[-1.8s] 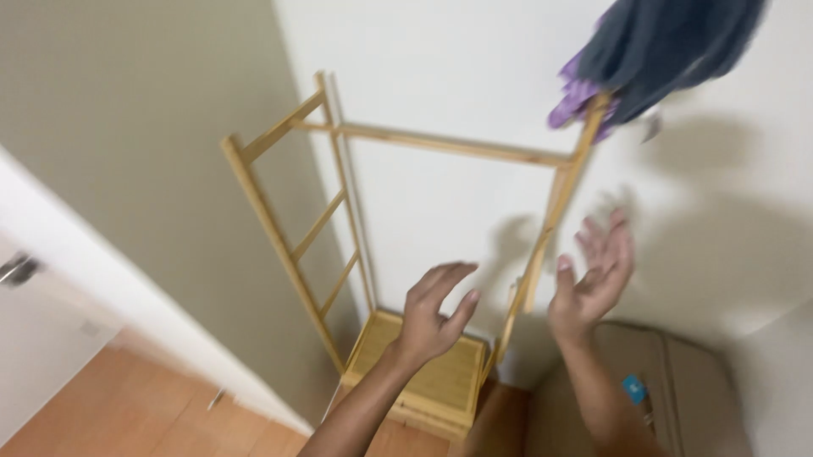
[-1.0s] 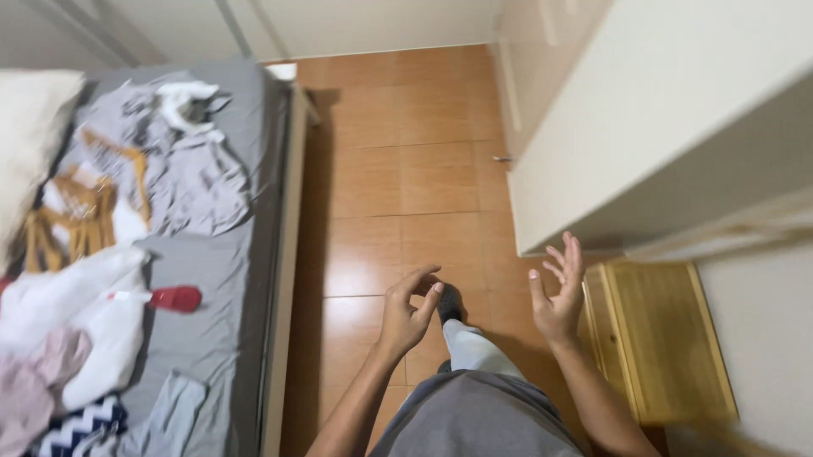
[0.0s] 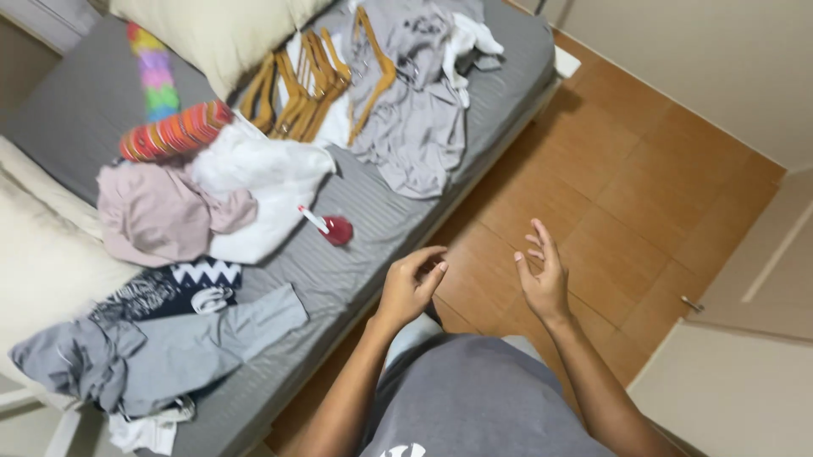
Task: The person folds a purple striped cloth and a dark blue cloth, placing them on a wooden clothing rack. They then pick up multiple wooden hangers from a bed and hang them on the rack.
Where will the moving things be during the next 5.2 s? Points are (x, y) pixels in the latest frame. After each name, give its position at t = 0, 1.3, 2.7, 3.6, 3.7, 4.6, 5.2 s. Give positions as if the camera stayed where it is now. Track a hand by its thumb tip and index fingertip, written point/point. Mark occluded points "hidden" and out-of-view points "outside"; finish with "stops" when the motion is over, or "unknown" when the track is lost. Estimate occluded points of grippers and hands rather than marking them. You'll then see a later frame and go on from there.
wooden hanger: (376, 72) (361, 23) (284, 46) (319, 27) (321, 54) (345, 19) (328, 73)
pair of wooden hangers: (324, 89) (324, 89) (352, 46) outside outside outside (433, 40)
wooden hanger: hidden (303, 46) (303, 46) (303, 46) (303, 46) (389, 84) (365, 121)
left hand: (444, 266)/(442, 250) (381, 72)/(372, 65) (310, 78)/(327, 97) (367, 57)/(352, 44) (363, 63)/(345, 48) (365, 47)/(371, 56) (272, 18)/(285, 26)
right hand: (519, 255)/(537, 221) (399, 67)/(401, 78) (380, 51)/(388, 51) outside outside outside/(440, 4) (485, 30)/(481, 53)

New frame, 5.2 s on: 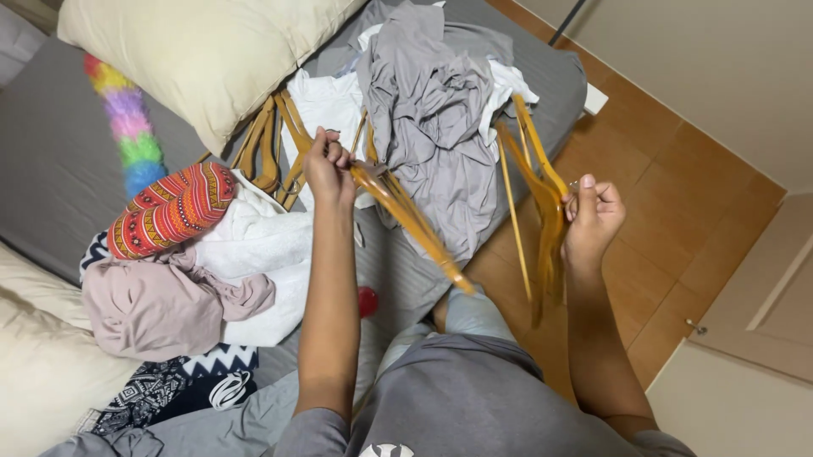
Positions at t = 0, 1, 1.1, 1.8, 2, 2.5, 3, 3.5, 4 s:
wooden hanger: (404, 222) (436, 200) (433, 199) (503, 232) (528, 259) (661, 394) outside outside outside
pair of wooden hangers: (540, 203) (518, 218) (519, 215) (531, 227) (547, 252) (654, 377) outside outside outside
wooden hanger: (413, 216) (435, 170) (435, 168) (512, 228) (535, 255) (653, 382) outside outside outside
left hand: (318, 128)/(334, 138) (386, 144)/(391, 175) (397, 144)/(400, 174) (544, 233)/(551, 225) (569, 260)/(571, 252) (699, 430)/(701, 424) outside outside outside
right hand: (590, 176)/(581, 198) (510, 184)/(522, 205) (517, 180)/(527, 201) (552, 228)/(555, 220) (572, 261)/(580, 251) (690, 429)/(713, 429) outside outside outside

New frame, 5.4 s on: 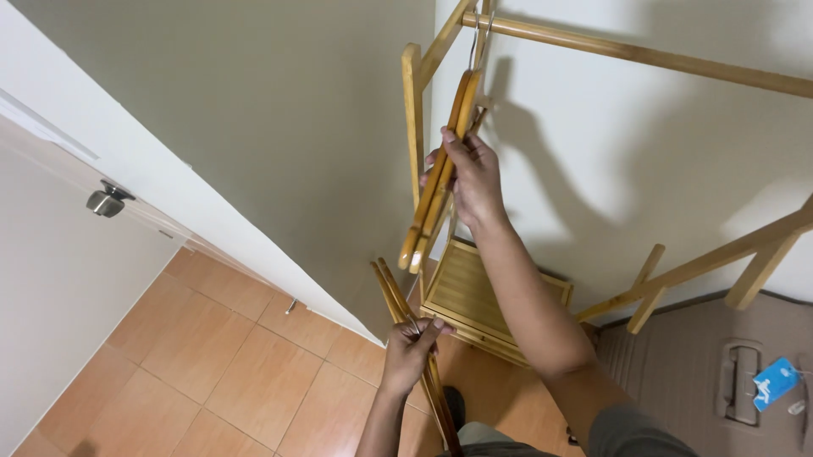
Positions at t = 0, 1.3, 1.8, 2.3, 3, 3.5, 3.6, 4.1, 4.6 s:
wooden hanger: (413, 343) (411, 404) (614, 361) (630, 302) (626, 301) (607, 372) (585, 389) (445, 374) (428, 304)
pair of wooden hangers: (447, 159) (385, 139) stops
wooden hanger: (418, 340) (410, 411) (618, 362) (635, 302) (630, 302) (608, 374) (587, 392) (444, 378) (426, 301)
wooden clothing rack: (521, 254) (521, 254) (521, 254) (490, 260) (487, 252) (474, 268) (491, 268) stops
left hand: (440, 319)/(451, 332) (414, 383)/(426, 372) (378, 240)/(369, 231) (384, 233)/(399, 240) (381, 234)/(394, 237) (394, 272)/(383, 267) (410, 301)/(411, 299) (443, 403)/(445, 404) (420, 374)/(421, 363)
right hand: (451, 131)/(443, 137) (412, 423)/(419, 420) (614, 342)/(611, 343) (648, 278)/(632, 272) (644, 273)/(628, 268) (619, 346)/(611, 349) (592, 364)/(585, 369) (451, 343)/(443, 358) (431, 331)/(427, 332)

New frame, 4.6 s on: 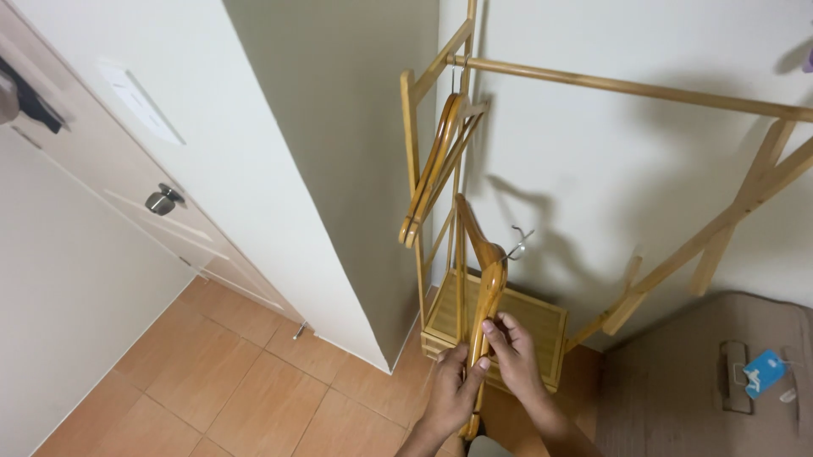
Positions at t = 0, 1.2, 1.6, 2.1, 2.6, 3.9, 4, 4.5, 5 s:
wooden hanger: (485, 298) (488, 328) (486, 337) (473, 356) (528, 267) (468, 181) stops
wooden hanger: (490, 292) (515, 185) (481, 169) stops
left hand: (485, 360)/(483, 352) (499, 354)/(501, 373) (490, 354)/(495, 371) (474, 393)/(487, 378) (530, 364)/(522, 297) (466, 244)/(440, 226) (456, 242)/(435, 224) (463, 245)/(430, 229) (469, 286)/(419, 274)
right hand: (488, 324)/(482, 327) (509, 179)/(503, 192) (482, 204)/(489, 185) (501, 343)/(510, 323) (539, 271)/(531, 272) (473, 136)/(490, 102) (471, 135)/(487, 104) (501, 171)/(513, 140) (496, 240)/(508, 219)

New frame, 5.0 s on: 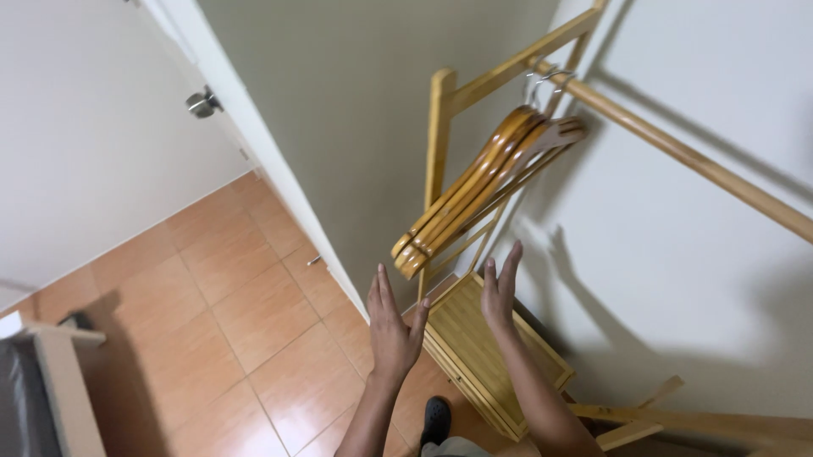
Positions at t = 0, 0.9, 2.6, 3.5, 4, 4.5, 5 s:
left hand: (427, 299)/(377, 267) outside outside outside outside outside outside
right hand: (492, 260)/(521, 242) outside/(266, 449) outside outside outside outside outside

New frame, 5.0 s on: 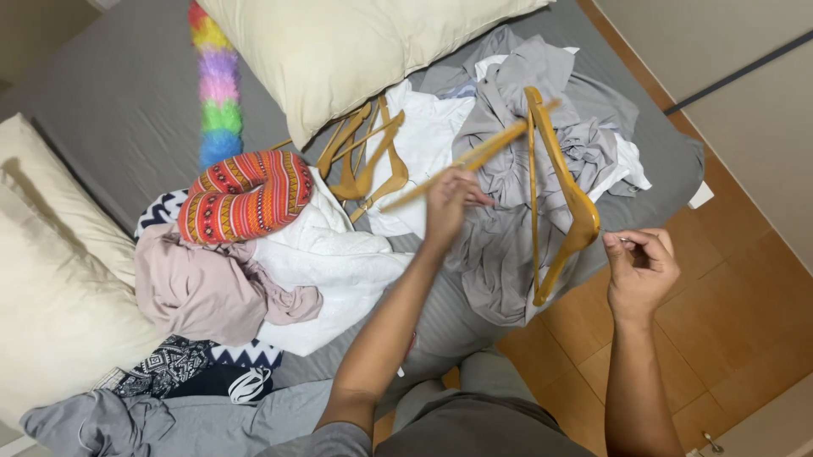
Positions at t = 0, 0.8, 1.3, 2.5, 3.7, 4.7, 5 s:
wooden hanger: (569, 203) (589, 290) (629, 376) outside outside outside outside
wooden hanger: (467, 163) (527, 262) (545, 332) outside outside outside outside
left hand: (464, 180)/(471, 182) (547, 250)/(522, 253) (562, 297)/(551, 313) outside outside outside outside
right hand: (603, 235)/(613, 235) (677, 343)/(676, 348) (633, 413)/(642, 392) outside outside outside outside

